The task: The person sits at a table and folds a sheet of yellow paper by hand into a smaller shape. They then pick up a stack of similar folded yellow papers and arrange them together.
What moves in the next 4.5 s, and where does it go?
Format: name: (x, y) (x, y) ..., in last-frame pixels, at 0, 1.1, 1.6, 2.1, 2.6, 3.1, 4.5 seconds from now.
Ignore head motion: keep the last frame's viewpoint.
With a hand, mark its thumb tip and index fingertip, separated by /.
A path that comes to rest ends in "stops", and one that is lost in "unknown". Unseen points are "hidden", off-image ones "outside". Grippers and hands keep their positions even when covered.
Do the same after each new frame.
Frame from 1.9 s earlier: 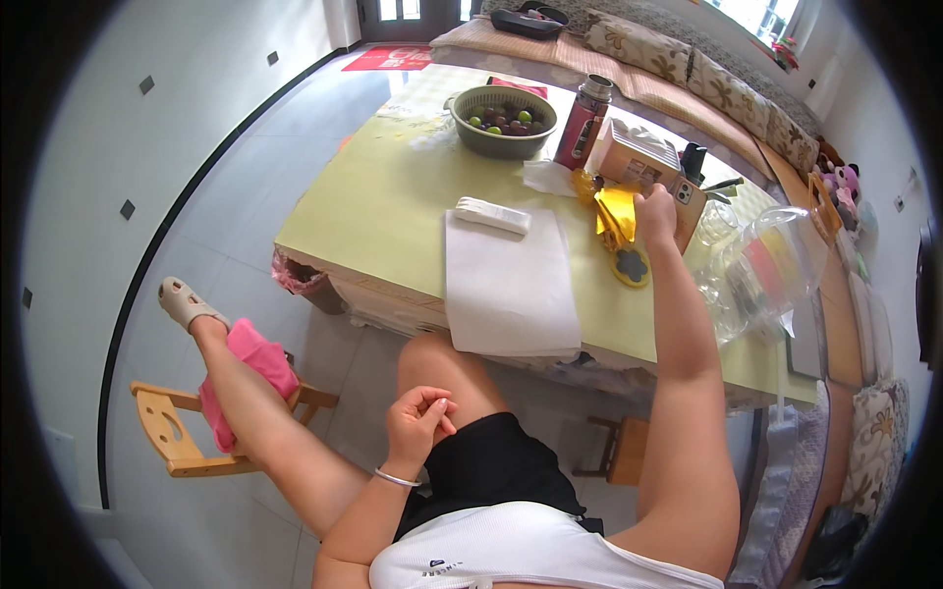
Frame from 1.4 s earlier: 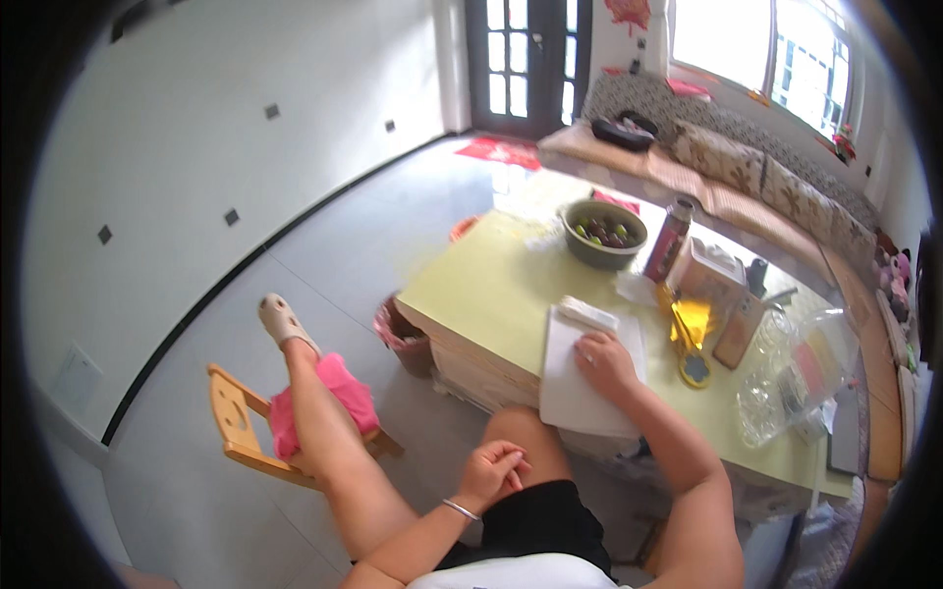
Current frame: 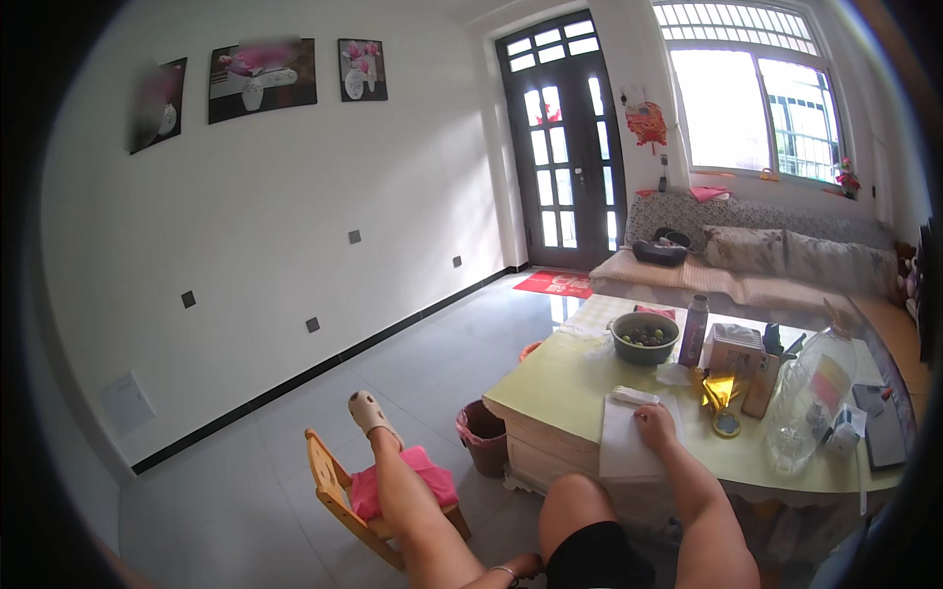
left hand: (546, 568)/(539, 573) (545, 578)/(536, 577) (547, 572)/(541, 572) (533, 575)/(534, 573) (534, 575)/(528, 576) (544, 579)/(535, 578) (600, 448)/(595, 452)
right hand: (640, 418)/(638, 416) (639, 409)/(637, 407) (633, 412)/(632, 410) (638, 415)/(636, 412) (634, 415)/(632, 415) (646, 416)/(645, 416) (646, 473)/(633, 447)

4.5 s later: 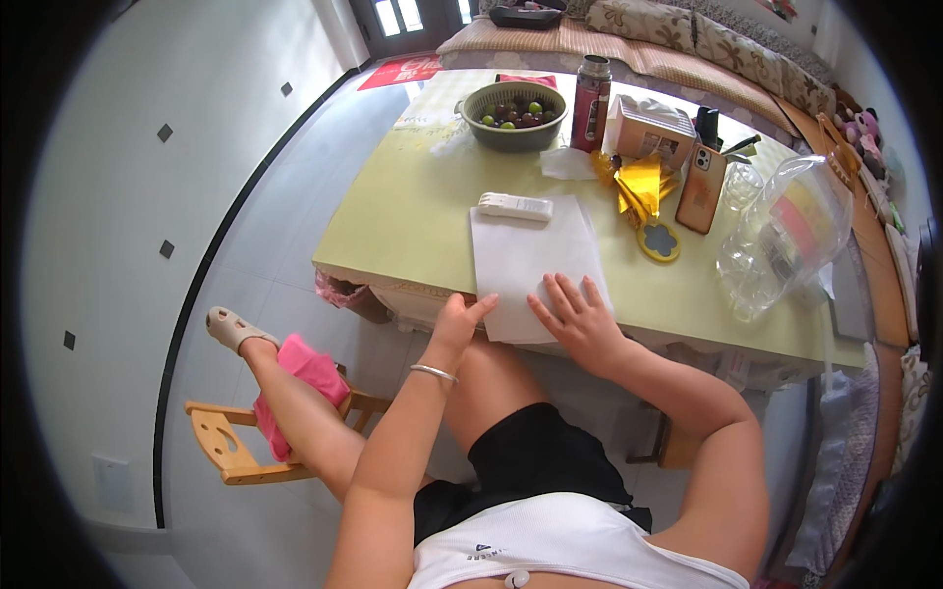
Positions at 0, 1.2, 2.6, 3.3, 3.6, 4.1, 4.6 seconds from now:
gold foil sheet with white back: (536, 283) (525, 258) (524, 263) (530, 267) (534, 271) (528, 224) (527, 233)
left hand: (490, 295)/(487, 295) (491, 261)/(496, 261) (466, 235)/(496, 253) (469, 272)/(494, 250) (488, 253)/(491, 248) (480, 241)/(470, 253) (477, 248)/(470, 257)
right hand: (563, 326)/(536, 294) (553, 292)/(546, 269) (542, 277)/(539, 267) (546, 255)/(546, 251) (540, 243)/(540, 245) (575, 220)/(585, 229) (574, 231)/(587, 237)

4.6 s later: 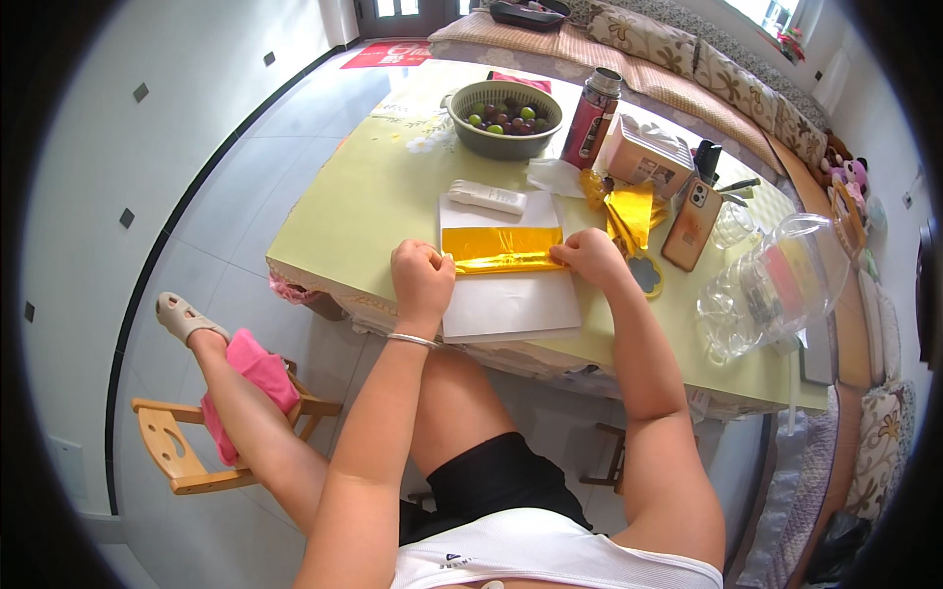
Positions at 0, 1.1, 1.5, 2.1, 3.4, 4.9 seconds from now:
left hand: (447, 260)/(438, 270) (446, 255)/(439, 248) (481, 271)/(503, 252) (508, 321)/(514, 266) (446, 253)/(438, 237) (448, 263)/(442, 268)
right hand: (553, 252)/(565, 259) (548, 246)/(561, 253) (547, 245)/(560, 252) (511, 267)/(515, 267) (549, 238)/(557, 227) (551, 254)/(558, 266)

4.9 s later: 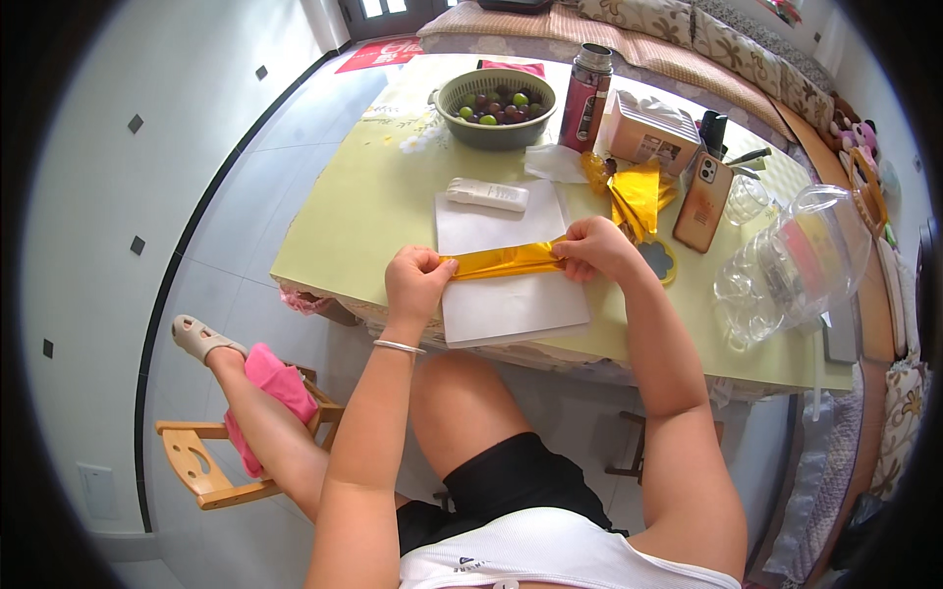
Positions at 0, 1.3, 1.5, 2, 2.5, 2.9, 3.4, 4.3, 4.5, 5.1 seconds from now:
gold foil sheet with white back: (504, 261) (509, 264) (516, 264) (506, 262) (501, 259) (505, 264) (526, 236) (514, 297) (531, 289) (511, 304)
left hand: (449, 264)/(443, 269) (467, 263)/(480, 242) (487, 274)/(520, 260) (471, 280)/(512, 257) (540, 304)/(520, 239) (500, 313)/(455, 258) (496, 237)/(494, 243) (465, 240)/(475, 266) (543, 348)/(516, 281) (479, 359)/(487, 330)
right hand: (555, 246)/(563, 258) (557, 264)/(569, 266) (562, 265)/(567, 253) (513, 312)/(527, 245) (534, 306)/(554, 244) (552, 278)/(552, 250) (549, 227)/(550, 220) (568, 315)/(564, 301) (572, 322)/(574, 314) (555, 358)/(553, 342)

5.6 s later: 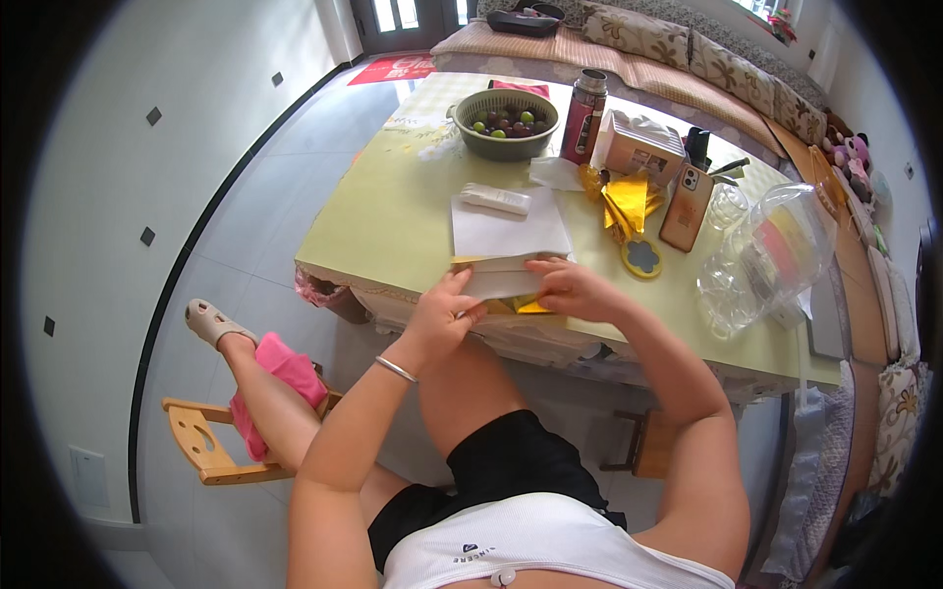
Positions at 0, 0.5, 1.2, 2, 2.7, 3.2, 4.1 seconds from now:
gold foil sheet with white back: (508, 283) (509, 271) (509, 271) (508, 272) (505, 277) (504, 277) (491, 264)
left hand: (480, 312)/(481, 299) (472, 266)/(460, 267) (534, 328)/(515, 273) (528, 335)/(520, 277) (475, 308)/(476, 270) (479, 314)/(474, 277) (518, 283)/(508, 288)
right hand: (543, 300)/(542, 296) (555, 270)/(563, 273) (561, 269)/(571, 274) (512, 307)/(516, 259) (532, 311)/(543, 266) (539, 303)/(542, 266) (540, 275)/(545, 270)

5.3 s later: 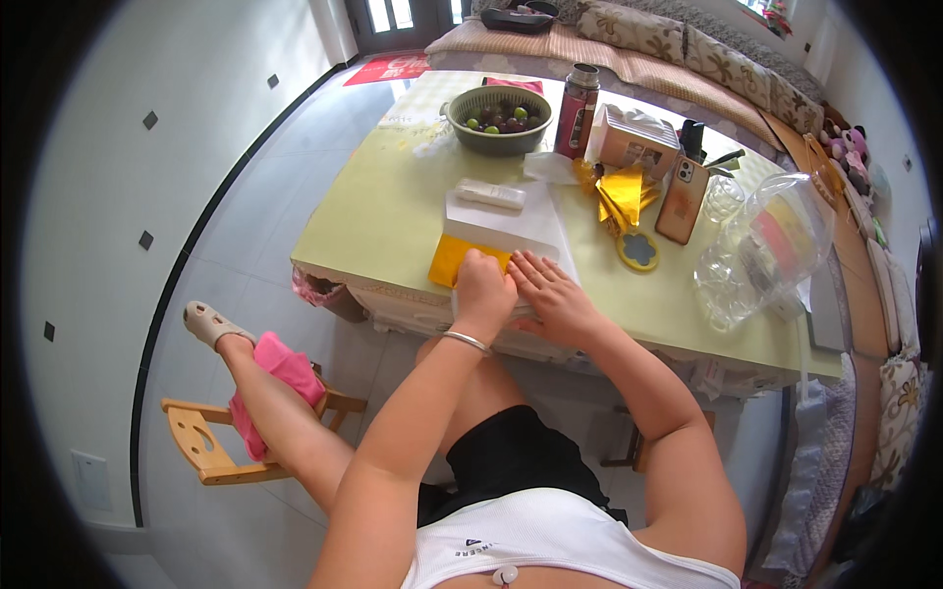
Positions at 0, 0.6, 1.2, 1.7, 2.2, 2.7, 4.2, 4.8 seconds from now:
gold foil sheet with white back: (477, 261) (489, 273) (505, 278) (510, 267) (511, 266) (512, 265) (517, 273) (524, 275)
left hand: (504, 274)/(497, 274) (451, 298)/(463, 282) (478, 309)/(488, 295) (476, 285)/(469, 285) (480, 278)/(467, 284) (480, 276)/(470, 278) (489, 271)/(482, 263) (541, 317)/(506, 255)
right hand: (514, 322)/(511, 265) (527, 336)/(502, 297) (522, 302)/(523, 282) (513, 282)/(525, 287) (517, 280)/(525, 282) (515, 281)/(505, 266) (536, 257)/(507, 233) (539, 271)/(534, 235)

